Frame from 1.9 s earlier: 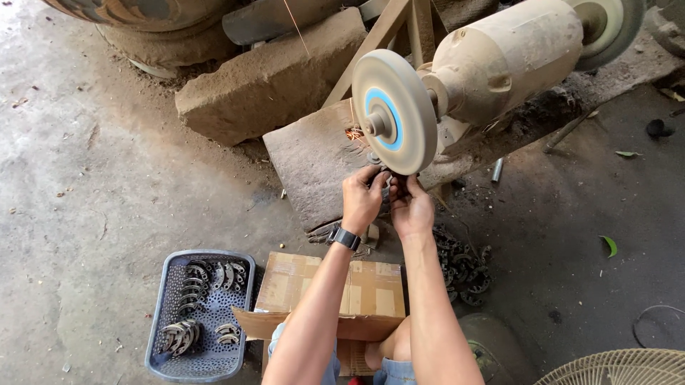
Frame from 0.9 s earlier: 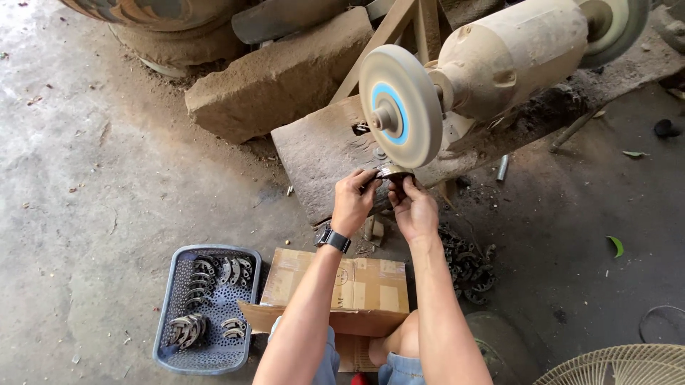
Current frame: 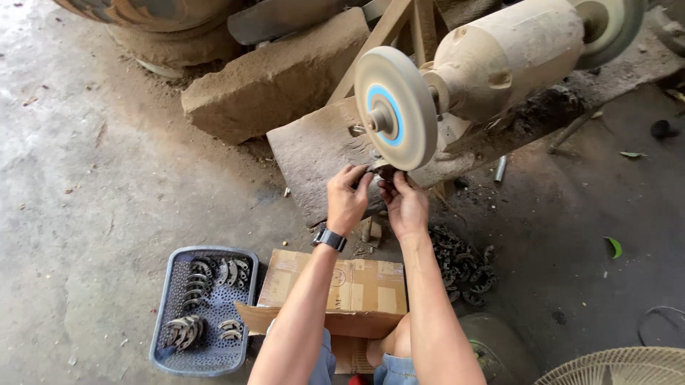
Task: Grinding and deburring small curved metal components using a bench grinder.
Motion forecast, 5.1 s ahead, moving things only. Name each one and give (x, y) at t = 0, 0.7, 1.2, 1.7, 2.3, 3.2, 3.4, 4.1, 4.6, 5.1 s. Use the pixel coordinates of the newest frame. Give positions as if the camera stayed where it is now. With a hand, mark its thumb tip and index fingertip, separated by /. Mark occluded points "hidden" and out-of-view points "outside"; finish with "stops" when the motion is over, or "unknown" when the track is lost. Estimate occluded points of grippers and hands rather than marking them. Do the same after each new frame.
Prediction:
curved metal brake shoe with pale lining: (382, 168) (378, 169) (375, 169) (375, 170) (374, 168) (399, 170) (386, 167) (393, 169) (386, 165) (356, 180)
left hand: (370, 175)/(368, 166) (366, 186)/(363, 179) (366, 187)/(366, 180) (364, 187)/(363, 179) (361, 185)/(359, 177) (388, 173)/(388, 175) (378, 178)/(377, 181) (375, 178)/(379, 168) (372, 176)/(374, 167) (343, 203)/(342, 192)
right hand: (401, 172)/(394, 167) (393, 172)/(386, 168) (390, 169)/(385, 165) (390, 171)/(385, 167) (388, 169)/(382, 166) (417, 173)/(408, 172) (405, 168)/(398, 168) (410, 173)/(402, 169) (406, 169)/(400, 164) (374, 171)/(366, 171)

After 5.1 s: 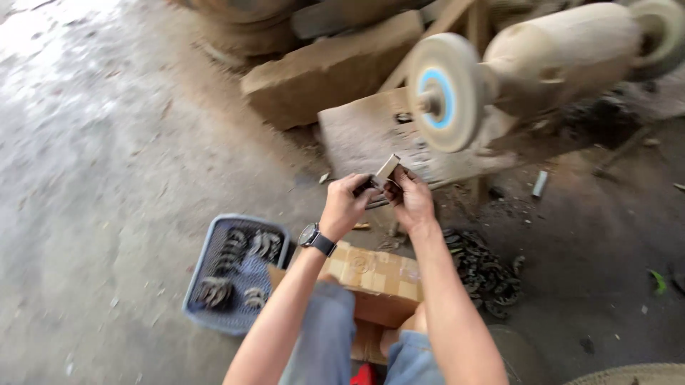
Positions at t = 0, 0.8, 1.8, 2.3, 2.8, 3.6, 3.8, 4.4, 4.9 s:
curved metal brake shoe with pale lining: (384, 171) (176, 276) (205, 281) (211, 302) stops
curved grey metal brake shoe: hidden hidden hidden hidden hidden (451, 232) (455, 214) (439, 251) hidden
left hand: (371, 190)/(371, 180) (187, 285)/(179, 281) (210, 281)/(203, 279) (377, 225)/(377, 206) (466, 250)/(469, 230) (446, 242)/(445, 227) (432, 240)/(428, 223) (452, 260)/(455, 232) (457, 271)/(461, 240)
right hand: (401, 166)/(393, 166) (172, 270)/(175, 264) (190, 263)/(193, 255) (421, 201)/(419, 201) (475, 239)/(475, 235) (461, 229)/(458, 231) (475, 211)/(468, 220) (443, 256)/(443, 260) (460, 256)/(470, 253)

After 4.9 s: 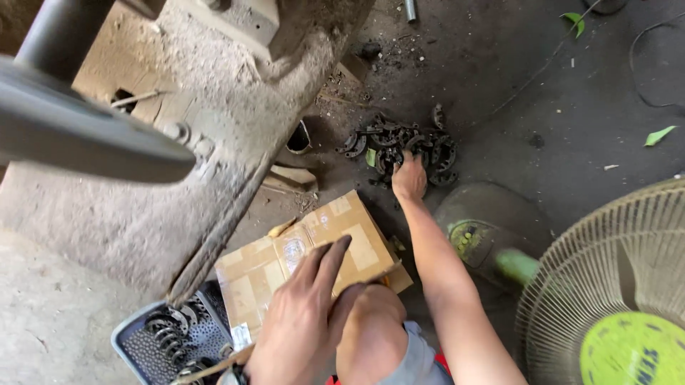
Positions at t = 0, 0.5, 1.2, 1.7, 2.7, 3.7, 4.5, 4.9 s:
dark curved metal brake shoe: hidden (411, 149) (253, 196) (229, 172) (226, 184) (240, 183) (219, 185) (225, 188)
left hand: (357, 292)/(338, 236) (351, 275)/(332, 225) (259, 233)/(265, 219) (211, 206)/(198, 192) (203, 203)/(197, 190) (217, 199)/(209, 190) (207, 213)/(194, 200) (208, 210)/(193, 199)
right hand: (394, 166)/(402, 154) (394, 154)/(403, 148) (266, 197)/(260, 182) (261, 154)/(253, 141) (258, 153)/(250, 142) (266, 150)/(258, 138) (248, 163)/(243, 146) (253, 159)/(246, 145)

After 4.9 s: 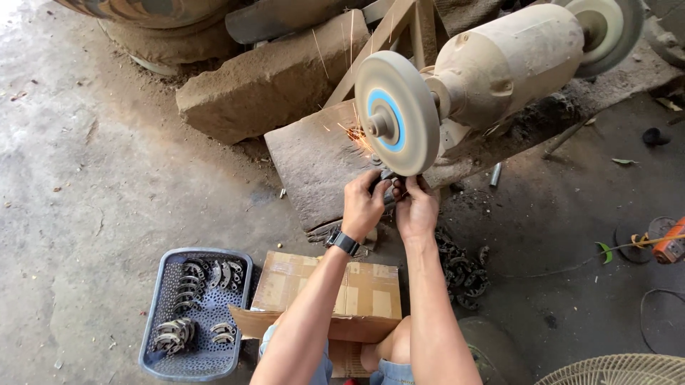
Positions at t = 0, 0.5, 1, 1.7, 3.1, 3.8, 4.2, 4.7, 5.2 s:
dark curved metal brake shoe: (391, 178) (383, 176) (389, 175) (385, 176) (387, 175) (377, 170) stops
left hand: (385, 181)/(381, 172) (380, 180)/(377, 172) (383, 185)/(377, 175) (379, 182)/(375, 175) (384, 182)/(380, 173) (368, 183)/(364, 174) (375, 189)/(370, 181) (378, 186)/(374, 176) (373, 184)/(370, 173)
right hand: (410, 174)/(407, 165) (405, 173)/(401, 166) (408, 175)/(405, 166) (405, 174)/(403, 164) (408, 174)/(405, 165) (395, 173)/(391, 166) stops

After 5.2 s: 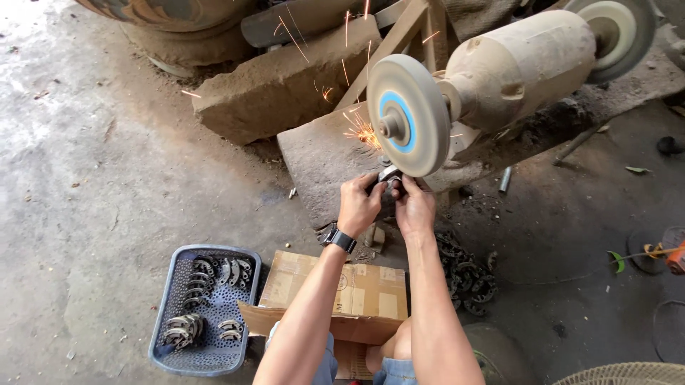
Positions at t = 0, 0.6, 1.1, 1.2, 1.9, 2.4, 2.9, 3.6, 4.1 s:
left hand: (383, 184)/(380, 174) (385, 189)/(382, 178) (376, 187)/(373, 177) (374, 187)/(371, 176) (374, 184)/(372, 173) (372, 187)/(370, 176) (375, 186)/(373, 175) (364, 185)/(362, 175) (373, 186)/(369, 176)
right hand: (406, 173)/(404, 165) (408, 175)/(406, 170) (399, 175)/(395, 170) (398, 174)/(394, 170) (401, 175)/(399, 171) (399, 177)/(396, 173) (401, 177)/(397, 173) (392, 177)/(387, 173) (398, 176)/(393, 173)

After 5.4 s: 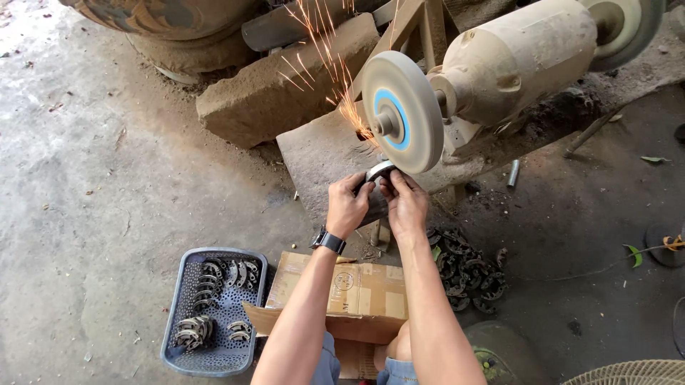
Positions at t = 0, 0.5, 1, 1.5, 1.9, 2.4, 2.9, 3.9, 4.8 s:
dark curved metal brake shoe: (379, 169) (384, 172) (385, 170) (394, 177) (392, 174) (399, 172) (384, 172) (410, 177) (397, 170)
left hand: (370, 184)/(366, 175) (377, 184)/(374, 174) (377, 183)/(374, 173) (387, 186)/(383, 176) (386, 186)/(384, 175) (395, 182)/(392, 170) (370, 185)/(367, 173) (407, 179)/(404, 173) (390, 184)/(388, 176)
right hand: (394, 173)/(391, 170) (403, 173)/(403, 168) (403, 172)/(403, 168) (413, 174)/(411, 166) (411, 172)/(408, 165) (421, 169)/(419, 163) (400, 175)/(396, 170) (433, 168)/(427, 160) (417, 168)/(413, 162)

